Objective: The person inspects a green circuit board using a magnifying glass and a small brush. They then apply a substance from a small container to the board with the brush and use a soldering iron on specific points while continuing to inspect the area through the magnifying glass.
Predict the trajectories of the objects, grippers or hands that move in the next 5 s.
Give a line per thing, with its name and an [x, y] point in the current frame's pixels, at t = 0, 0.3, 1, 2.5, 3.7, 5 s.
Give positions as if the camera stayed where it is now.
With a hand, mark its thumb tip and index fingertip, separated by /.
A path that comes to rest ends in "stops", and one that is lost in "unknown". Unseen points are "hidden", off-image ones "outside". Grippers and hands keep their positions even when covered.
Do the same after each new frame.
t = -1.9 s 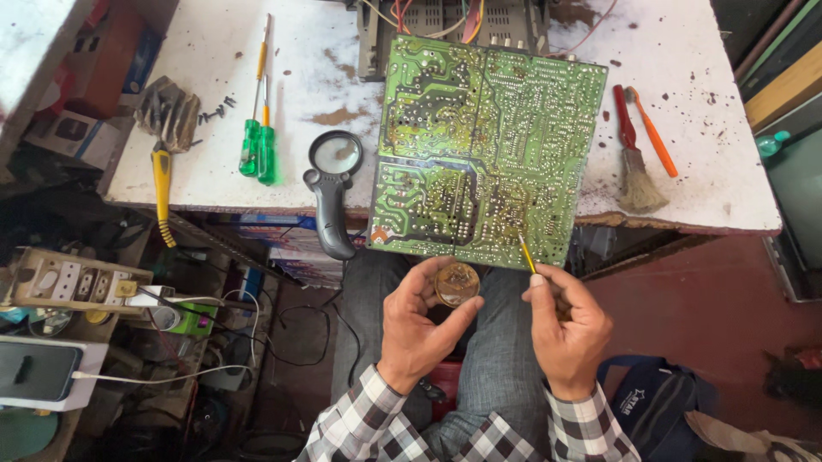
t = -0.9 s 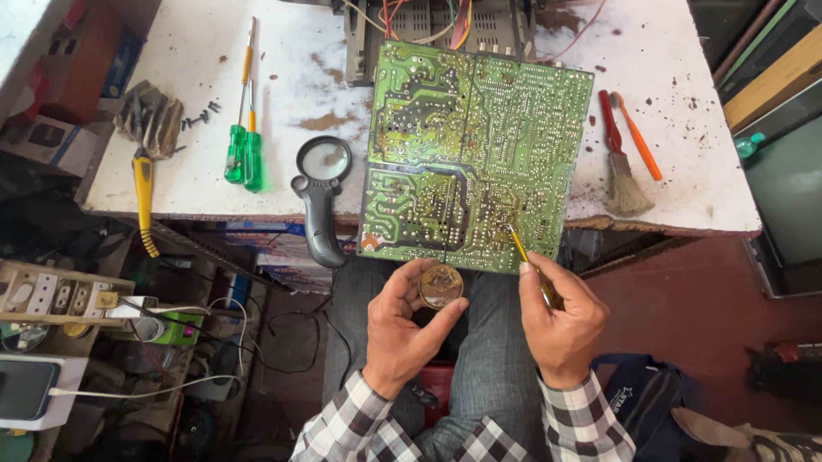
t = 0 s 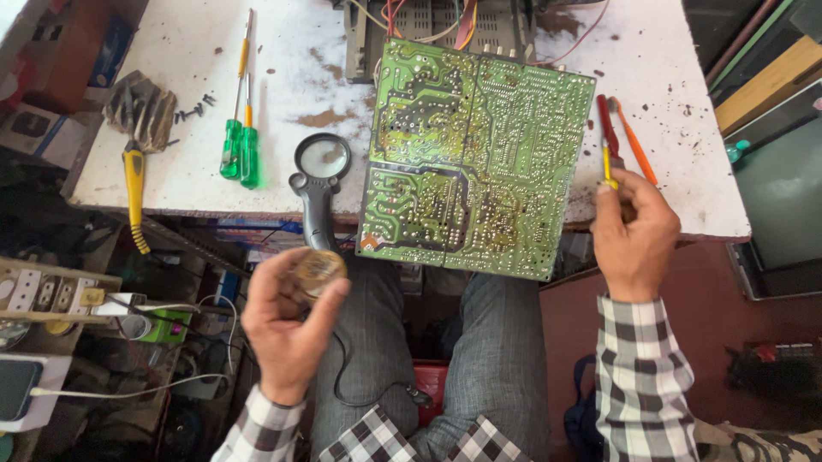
small round flux tin: [320, 271] [278, 230] [278, 109] [290, 110] stops
small yellow screwdriver: [608, 171] [595, 147] [589, 177] stops
yellow soldering iron: [132, 167] [132, 167] [132, 167] [331, 334] [652, 307] hidden
left hand: [341, 284]/[308, 249] [293, 242]/[265, 214] [272, 117]/[271, 97] [326, 408]/[300, 378] [493, 446]/[489, 414] [363, 413]/[361, 401]
right hand: [605, 188]/[612, 174] [594, 156]/[601, 146] [604, 174]/[609, 166] [287, 415]/[291, 372] [674, 307]/[660, 295] [553, 356]/[526, 340]

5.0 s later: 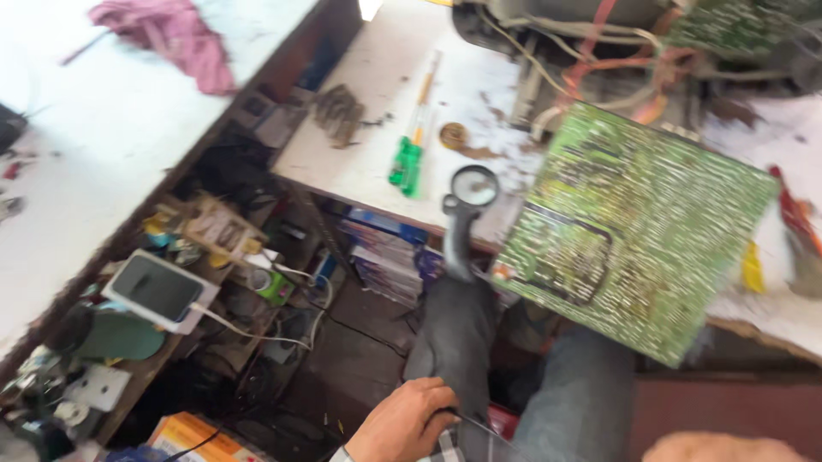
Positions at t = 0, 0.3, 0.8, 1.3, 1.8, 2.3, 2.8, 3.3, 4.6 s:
yellow soldering iron: hidden [525, 183] [484, 144] stops
left hand: [450, 424]/[449, 412] [407, 379]/[403, 364] [380, 366]/[382, 352] [395, 358]/[379, 375] [397, 336]/[389, 359] stops
right hand: [710, 414]/[680, 392] [498, 175]/[497, 163] [450, 132]/[452, 138] stops

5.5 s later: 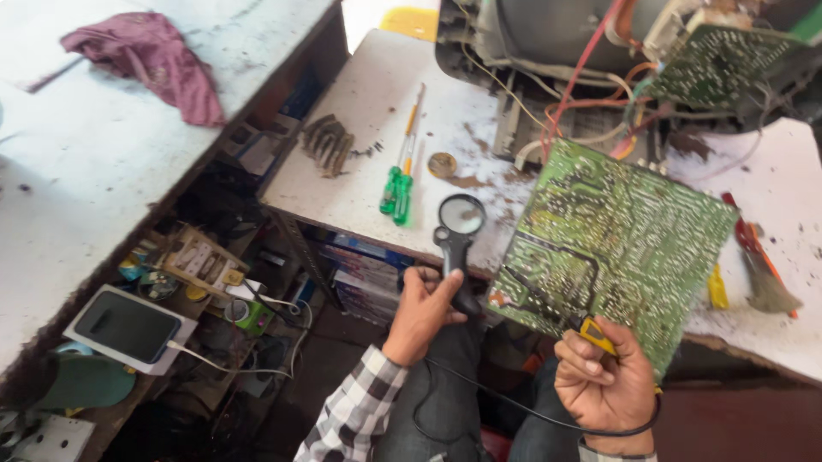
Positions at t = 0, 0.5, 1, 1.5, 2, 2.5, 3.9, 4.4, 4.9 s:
yellow soldering iron: [596, 335] [701, 405] [689, 390] [648, 365] [641, 360] stops
black magnifying glass: [456, 241] [429, 279] [581, 313] stops
left hand: [456, 273]/[441, 275] [417, 322]/[425, 301] [560, 335]/[563, 328] [566, 337]/[570, 319] [564, 335]/[568, 316] [563, 337]/[566, 315] [565, 338]/[569, 318] stops
right hand: [605, 319]/[595, 336] [722, 400]/[707, 409] [720, 395]/[689, 375] [668, 363]/[654, 350] [662, 358]/[645, 344] stops

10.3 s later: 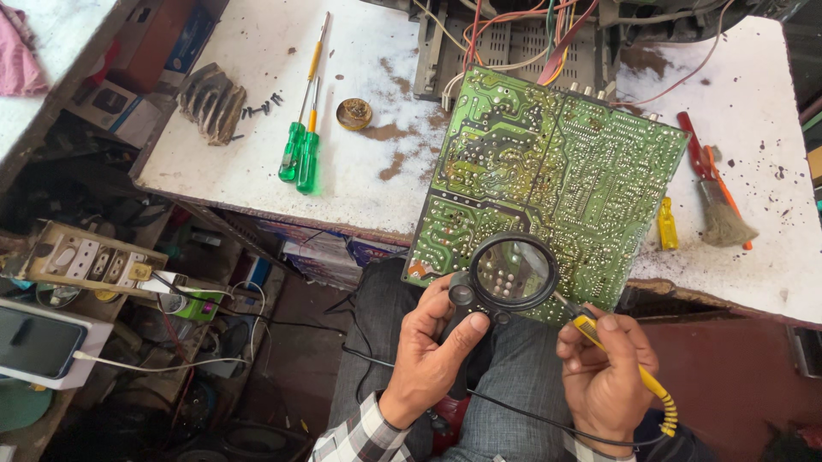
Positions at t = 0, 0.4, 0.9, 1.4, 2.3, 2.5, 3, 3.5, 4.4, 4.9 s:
yellow soldering iron: [587, 327] [695, 364] [755, 399] [688, 350] [395, 125] [391, 125] [395, 125] [576, 249] [617, 295] [618, 279]
black magnifying glass: [483, 298] [487, 298] [479, 299] [474, 302] [370, 315] [370, 314] [367, 315] [397, 312] [492, 287] [488, 288]
left hand: [481, 321]/[488, 296] [483, 318]/[487, 288] [481, 316]/[488, 290] [474, 324]/[478, 294] [368, 324]/[383, 317] [367, 323]/[383, 317] [365, 322]/[381, 316] [396, 325]/[406, 307] [488, 309]/[494, 296] [485, 309]/[491, 292]
right hand: [609, 321]/[592, 312] [725, 364]/[694, 358] [782, 403]/[768, 397] [720, 356]/[695, 342] [370, 117]/[377, 128] [362, 118]/[371, 128] [365, 113]/[373, 127] [609, 244]/[590, 243] [639, 285]/[626, 288] [636, 269]/[628, 275]

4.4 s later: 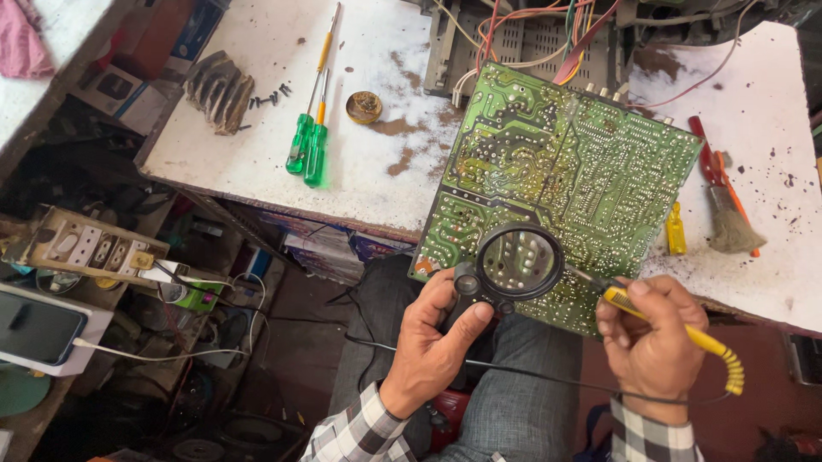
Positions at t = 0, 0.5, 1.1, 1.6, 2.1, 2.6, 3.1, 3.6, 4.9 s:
yellow soldering iron: [619, 298] [621, 281] [629, 274] [649, 304] [578, 342] [570, 340] [554, 345] stops
right hand: [642, 289]/[629, 292] [641, 272]/[632, 278] [647, 262]/[638, 267] [674, 294]/[661, 304] [602, 337]/[588, 345] [592, 335]/[580, 346] [576, 346]/[565, 355] stops

